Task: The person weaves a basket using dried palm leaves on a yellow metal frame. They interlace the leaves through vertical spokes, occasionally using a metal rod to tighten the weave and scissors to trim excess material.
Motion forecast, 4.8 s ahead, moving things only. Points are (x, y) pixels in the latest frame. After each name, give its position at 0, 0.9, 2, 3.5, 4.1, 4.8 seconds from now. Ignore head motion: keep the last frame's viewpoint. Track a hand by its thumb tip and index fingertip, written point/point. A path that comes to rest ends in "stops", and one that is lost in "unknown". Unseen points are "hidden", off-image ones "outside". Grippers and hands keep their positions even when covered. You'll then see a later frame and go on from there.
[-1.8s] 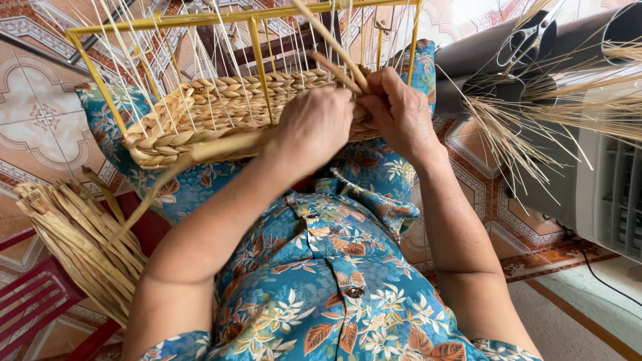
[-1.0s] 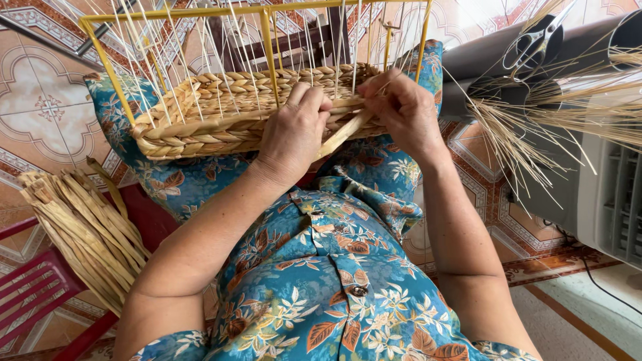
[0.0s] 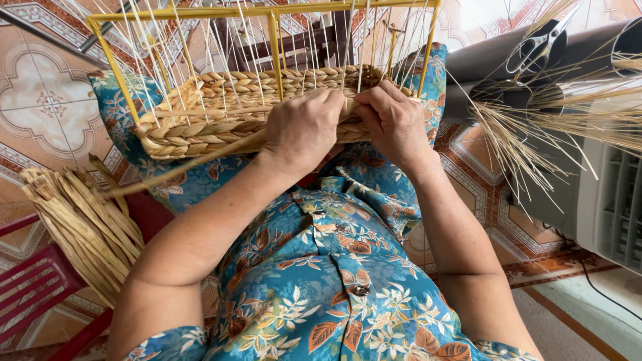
long dried palm leaf strand: (201, 160) (304, 39) (137, 229) (207, 184) (175, 184) (338, 41)
left hand: (334, 98)/(335, 107) (347, 104)/(339, 116) (320, 119)/(298, 109) (309, 111)/(302, 109) (306, 122)/(315, 118) (330, 78)/(328, 83)
right hand: (358, 105)/(362, 102) (364, 101)/(368, 89) (359, 96)/(367, 94) (346, 114)/(342, 100) (348, 96)/(343, 86) (344, 95)/(340, 87)

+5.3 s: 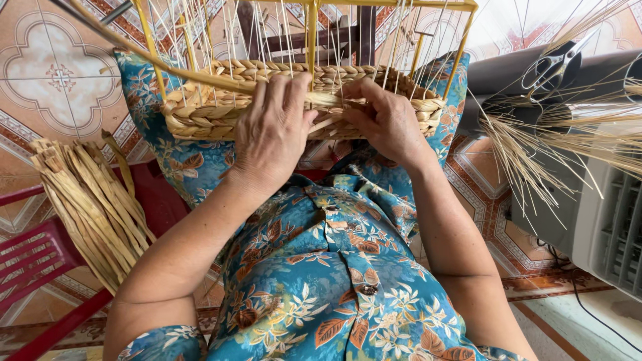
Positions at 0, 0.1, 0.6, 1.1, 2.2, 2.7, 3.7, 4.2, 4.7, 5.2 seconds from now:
woven basket on yellow metal frame: (303, 83) (303, 83) (302, 83) (302, 81) (303, 80) (309, 79) (308, 69) (300, 78) (310, 77) (311, 75)
long dried palm leaf strand: (181, 72) (179, 89) (183, 148) (181, 144) (180, 187) (204, 166) stops
second long dried palm leaf strand: hidden hidden hidden hidden hidden hidden (88, 209) (145, 178) (220, 136) (224, 135)
left hand: (314, 115)/(304, 77) (311, 114)/(299, 97) (306, 121)/(293, 119) (325, 102)/(321, 90) (290, 117)/(274, 118) (37, 128)/(23, 116) (80, 156)/(78, 159) (16, 85)/(5, 72) (339, 100)/(332, 97) (340, 108)/(330, 105)
right hand: (350, 113)/(350, 96) (344, 105)/(349, 96) (351, 92)/(360, 94) (333, 115)/(332, 99) (337, 95)/(338, 91) (441, 74)/(437, 70) (431, 85)/(427, 86) (401, 95)/(394, 88) (363, 112)/(367, 108) (355, 126)/(356, 124)

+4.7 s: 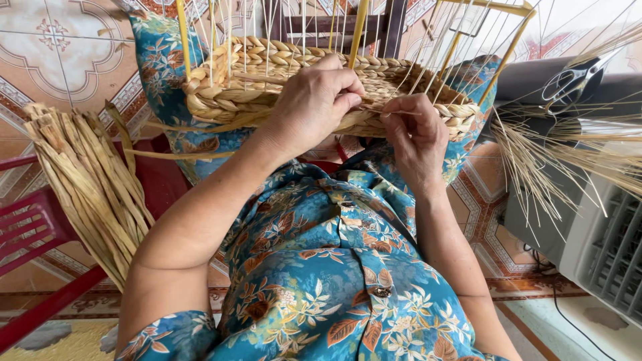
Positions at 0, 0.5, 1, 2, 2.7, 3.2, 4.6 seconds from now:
woven basket on yellow metal frame: (336, 72) (337, 70) (338, 71) (340, 71) (338, 72) (341, 73) (362, 76)
long dried palm leaf strand: (221, 154) (221, 154) (194, 156) (304, 149) stops
second long dried palm leaf strand: (236, 124) (238, 122) (228, 125) (380, 8) (319, 64) (230, 45) (221, 72)
left hand: (362, 99)/(355, 95) (360, 106)/(351, 102) (338, 125)/(354, 97) (351, 48)/(344, 9) (268, 109)/(274, 104) (218, 89)/(227, 91) (280, 117)/(268, 112)
right hand: (386, 114)/(390, 111) (378, 128)/(380, 128) (382, 75)/(384, 76) (351, 86)/(353, 88) (362, 101)/(360, 81) (495, 104)/(502, 91) (372, 132)/(375, 97)

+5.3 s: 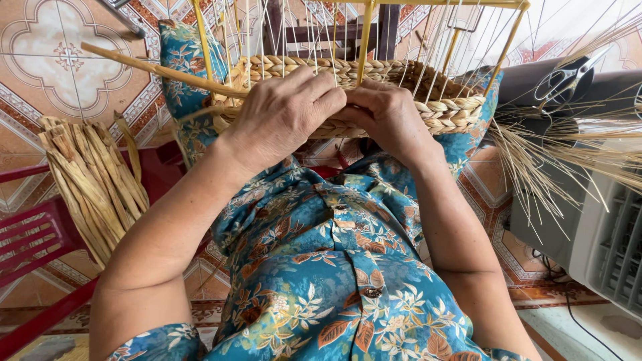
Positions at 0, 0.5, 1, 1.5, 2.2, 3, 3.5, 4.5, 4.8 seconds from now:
long dried palm leaf strand: (206, 112) (267, 78) (198, 93) hidden hidden (160, 159) (160, 159) (220, 95) (180, 69)
second long dried palm leaf strand: (191, 79) (191, 75) (157, 76) (197, 141) (218, 136) (303, 32) (190, 95) (191, 112) (194, 125)
left hand: (333, 102)/(339, 95) (337, 87)/(344, 90) (333, 113)/(341, 95) (299, 119)/(293, 105) (308, 96)/(308, 107) (319, 83)/(326, 85) (290, 115)/(276, 82) (301, 92)/(297, 107) (300, 64)/(307, 77)
right hand: (341, 113)/(339, 98) (349, 98)/(350, 88) (343, 103)/(341, 94) (341, 92)/(349, 90) (328, 103)/(327, 100) (340, 90)/(340, 84) (326, 104)/(322, 98) (319, 97)/(320, 87) (324, 93)/(323, 86)

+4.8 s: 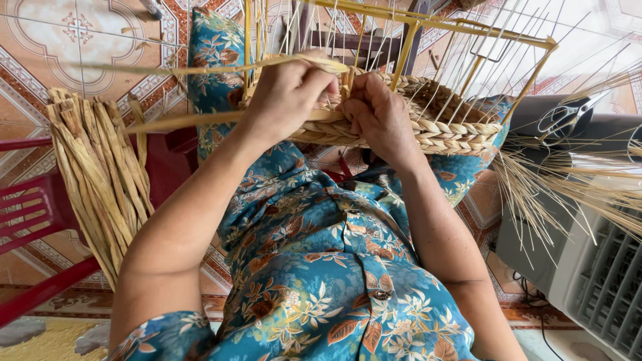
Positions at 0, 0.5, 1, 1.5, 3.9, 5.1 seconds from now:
woven basket on yellow metal frame: (379, 87) (379, 88) (371, 99) (355, 100) (321, 104) (401, 66)
long dried palm leaf strand: (236, 68) (220, 123) hidden hidden hidden hidden
second long dried palm leaf strand: (221, 118) (205, 166) (295, 139) (280, 125) stops
left hand: (334, 74)/(338, 86) (320, 115)/(315, 92) (290, 111)/(285, 102) (225, 86)/(231, 69) (244, 25)/(243, 27) (412, 53)/(424, 46)
right hand: (349, 102)/(349, 97) (335, 109)/(335, 102) (332, 105)/(335, 96) (502, 135)/(499, 126) (504, 76)/(501, 80) (446, 221)/(449, 220)

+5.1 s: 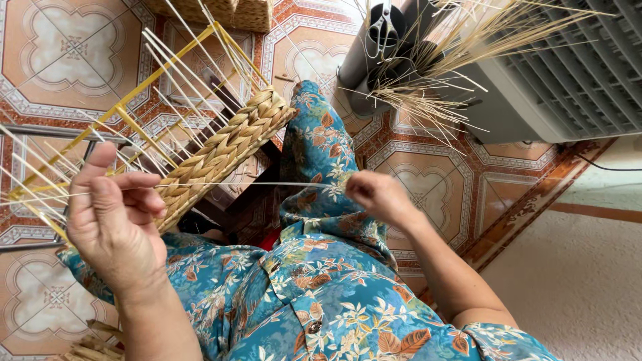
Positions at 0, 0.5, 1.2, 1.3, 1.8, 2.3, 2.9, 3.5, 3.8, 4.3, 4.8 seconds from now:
woven basket on yellow metal frame: (181, 145) (181, 145) (181, 145) (181, 145) (181, 145) (181, 145) (181, 145) (181, 145) (181, 145) (183, 150) (214, 173)
thin pale spoke stick: (241, 183) (295, 174) (252, 229) (252, 227) (181, 195) (146, 199) (131, 196) (128, 211) (179, 212) (286, 114) (325, 150)
left hand: (100, 178)/(117, 159) (176, 187)/(184, 165) (212, 205)/(215, 183) (212, 208)/(212, 184) (200, 204)/(220, 200) (144, 204)/(178, 205) (117, 201)/(156, 201) (121, 209)/(160, 213) (178, 219)/(200, 218) (86, 235)/(65, 228) (144, 259)/(111, 255)
right hand: (348, 193)/(351, 190) (310, 182)/(295, 165) (235, 198)/(221, 193) (235, 203)/(222, 195) (234, 224)/(228, 222) (216, 225)/(199, 212) (211, 225)/(187, 205) (221, 229)/(205, 229) (203, 216)/(189, 201) (283, 72)/(281, 77) (333, 114)/(329, 117)

